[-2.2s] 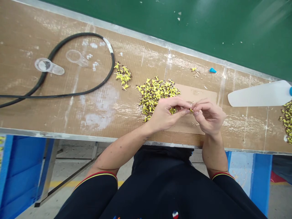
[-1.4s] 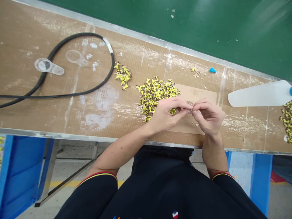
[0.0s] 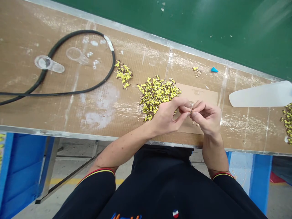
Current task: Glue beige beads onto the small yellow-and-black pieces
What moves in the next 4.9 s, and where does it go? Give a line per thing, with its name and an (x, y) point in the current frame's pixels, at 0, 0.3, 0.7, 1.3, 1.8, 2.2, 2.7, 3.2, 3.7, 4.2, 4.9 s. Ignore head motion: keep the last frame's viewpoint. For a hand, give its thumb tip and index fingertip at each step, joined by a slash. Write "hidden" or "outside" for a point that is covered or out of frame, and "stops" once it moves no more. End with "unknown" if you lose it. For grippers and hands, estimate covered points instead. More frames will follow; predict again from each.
small yellow-and-black piece: (190, 113) (190, 113) (193, 113) (124, 69) hidden hidden hidden hidden hidden hidden hidden
small yellow-and-black piece: hidden hidden hidden hidden hidden hidden (154, 89) (180, 100) (183, 106) (180, 104) (175, 101)
left hand: (188, 113)/(190, 107) (188, 114)/(187, 106) (195, 114)/(185, 101) (123, 73)/(124, 67) (147, 85)/(150, 78) (155, 91)/(157, 91) (153, 91)/(149, 93) (183, 104)/(172, 106) (186, 103)/(178, 107) (185, 100)/(178, 105) (183, 97)/(177, 101)
right hand: (191, 112)/(194, 118) (189, 112)/(193, 117) (217, 108)/(207, 113) (221, 102)/(218, 109) (223, 101)/(220, 109) (207, 106)/(204, 106) (205, 103)/(203, 106) (207, 105)/(202, 108) (201, 107)/(198, 109) (196, 106)/(197, 107) (195, 105)/(197, 105)

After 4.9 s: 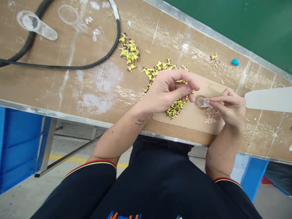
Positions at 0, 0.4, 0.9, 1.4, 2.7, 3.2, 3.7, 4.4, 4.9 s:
small yellow-and-black piece: (192, 91) (192, 92) (193, 91) (194, 92) (206, 102) (198, 87) (198, 88) (200, 92) (208, 105)
tiny beige bead: (208, 100) (208, 101) (219, 103) (222, 104) (218, 105) (210, 100) (209, 100) (218, 100) (212, 104)
left hand: (205, 88)/(195, 92) (205, 86)/(196, 91) (206, 88)/(196, 92) (203, 88)/(195, 92) (213, 104)/(208, 99) (204, 84)/(195, 81) (205, 85)/(197, 82) (207, 93)/(203, 88) (210, 107)/(210, 96)
right hand: (208, 101)/(209, 101) (208, 101)/(211, 101) (217, 104)/(222, 103) (222, 105)/(223, 103) (217, 106)/(220, 106) (209, 102)/(213, 100) (208, 102)/(212, 101) (217, 101)/(221, 100) (211, 106)/(214, 105)

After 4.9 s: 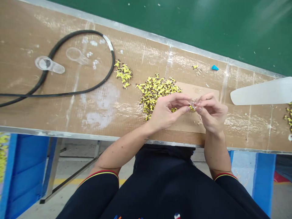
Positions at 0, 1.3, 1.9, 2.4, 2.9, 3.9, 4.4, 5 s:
small yellow-and-black piece: (192, 108) (191, 106) (189, 108) (189, 107) (190, 108) (120, 69) hidden hidden
left hand: (194, 110)/(193, 101) (190, 109)/(192, 100) (188, 107)/(192, 106) (190, 110)/(185, 104) (193, 109)/(185, 101) (120, 71)/(122, 68) (143, 81)/(142, 73) (163, 95)/(164, 94)
right hand: (195, 108)/(197, 107) (191, 107)/(190, 107) (189, 106)/(189, 107) (189, 107)/(189, 108) (188, 114)/(192, 105) (219, 97)/(220, 95) (206, 111)/(205, 110) (203, 109)/(202, 109)

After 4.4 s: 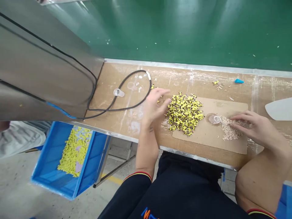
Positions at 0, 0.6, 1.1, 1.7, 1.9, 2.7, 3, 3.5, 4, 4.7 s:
tiny beige bead: hidden hidden hidden hidden hidden (233, 120) (224, 116) (221, 116) (220, 116) (224, 121)
left hand: (170, 98)/(169, 92) (185, 108)/(186, 107) (184, 107)/(185, 110) (186, 105)/(190, 103) (186, 104)/(190, 104) (198, 114)/(207, 118) (199, 114)/(206, 118) (199, 115)/(207, 119) (199, 114)/(207, 117) (207, 120)/(209, 115)
right hand: (231, 124)/(231, 123) (227, 122)/(228, 122) (230, 121)/(232, 124) (239, 121)/(237, 123) (239, 121)/(240, 124) (233, 119)/(234, 123) (225, 118)/(227, 122) (222, 116)/(224, 120) (221, 117)/(224, 121) (225, 122)/(225, 124)

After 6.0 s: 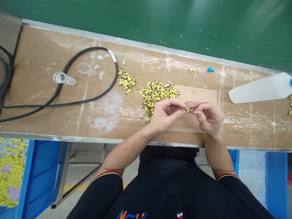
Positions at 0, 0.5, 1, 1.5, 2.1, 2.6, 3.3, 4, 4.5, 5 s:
small yellow-and-black piece: (188, 110) (188, 111) (187, 110) (190, 114) (190, 112) (189, 112) (156, 93) (127, 76) hidden hidden
left hand: (188, 113)/(187, 110) (190, 117)/(185, 113) (191, 116)/(187, 111) (191, 118)/(191, 115) (189, 113)/(192, 113) (187, 113)/(190, 113) (187, 114)/(192, 114) (127, 77)/(129, 75) (135, 87)/(141, 83) (162, 98)/(162, 101)
right hand: (193, 113)/(193, 114) (193, 113)/(193, 114) (196, 112)/(196, 114) (196, 113)/(195, 115) (191, 112)/(190, 114) (190, 113)/(189, 114) (189, 115)/(189, 115) (202, 106)/(202, 104) (201, 107)/(201, 111) (210, 105)/(208, 108)

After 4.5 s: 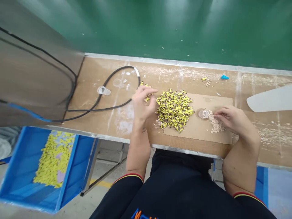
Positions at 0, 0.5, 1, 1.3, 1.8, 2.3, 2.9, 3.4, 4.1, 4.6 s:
small yellow-and-black piece: hidden hidden hidden hidden hidden hidden hidden (181, 100) (191, 109) (200, 117)
tiny beige bead: hidden hidden (222, 111) (222, 113) (203, 123) (202, 121) (210, 113) (207, 112) (215, 113) (212, 116)
left hand: (152, 96)/(157, 92) (174, 105)/(175, 107) (173, 99)/(176, 100) (173, 100)/(179, 100) (205, 124)/(203, 127) (202, 122)/(199, 125) (178, 104)/(184, 103) (183, 102)/(178, 93) (194, 111)/(193, 108) (198, 118)/(203, 116)
right hand: (214, 114)/(215, 118) (224, 112)/(222, 115) (223, 111)/(222, 112) (221, 112)/(221, 113) (203, 124)/(202, 125) (203, 120)/(201, 121) (211, 113)/(209, 116) (210, 114)/(208, 115) (215, 113)/(214, 116) (212, 119)/(212, 121)

